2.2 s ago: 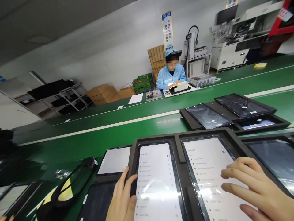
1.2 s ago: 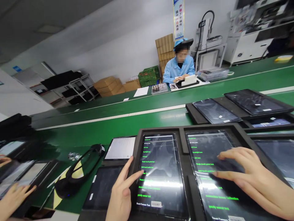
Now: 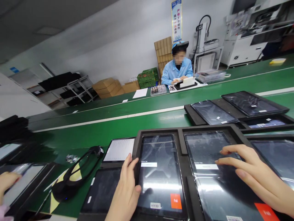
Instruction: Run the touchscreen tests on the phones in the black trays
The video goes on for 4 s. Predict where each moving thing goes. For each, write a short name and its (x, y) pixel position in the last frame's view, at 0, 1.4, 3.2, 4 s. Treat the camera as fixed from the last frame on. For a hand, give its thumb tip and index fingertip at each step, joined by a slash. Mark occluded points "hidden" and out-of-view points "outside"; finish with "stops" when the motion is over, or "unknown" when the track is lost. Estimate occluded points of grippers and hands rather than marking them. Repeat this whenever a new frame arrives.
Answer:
left hand: (141, 187)/(140, 161) (172, 148)/(172, 138) (167, 131)/(155, 132) (166, 142)/(161, 135)
right hand: (236, 171)/(218, 165) (218, 130)/(209, 138) (208, 132)/(207, 120) (206, 124)/(214, 127)

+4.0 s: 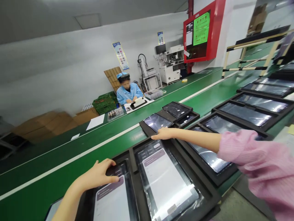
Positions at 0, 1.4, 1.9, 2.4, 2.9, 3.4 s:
left hand: (118, 174)/(117, 167) (127, 187)/(128, 159) (128, 180)/(131, 163) (129, 198)/(131, 166) (127, 181)/(131, 174) (126, 172)/(131, 178)
right hand: (151, 140)/(158, 139) (170, 161)/(164, 150) (173, 152)/(171, 152) (170, 160)/(168, 166) (178, 150)/(173, 149) (180, 151)/(175, 151)

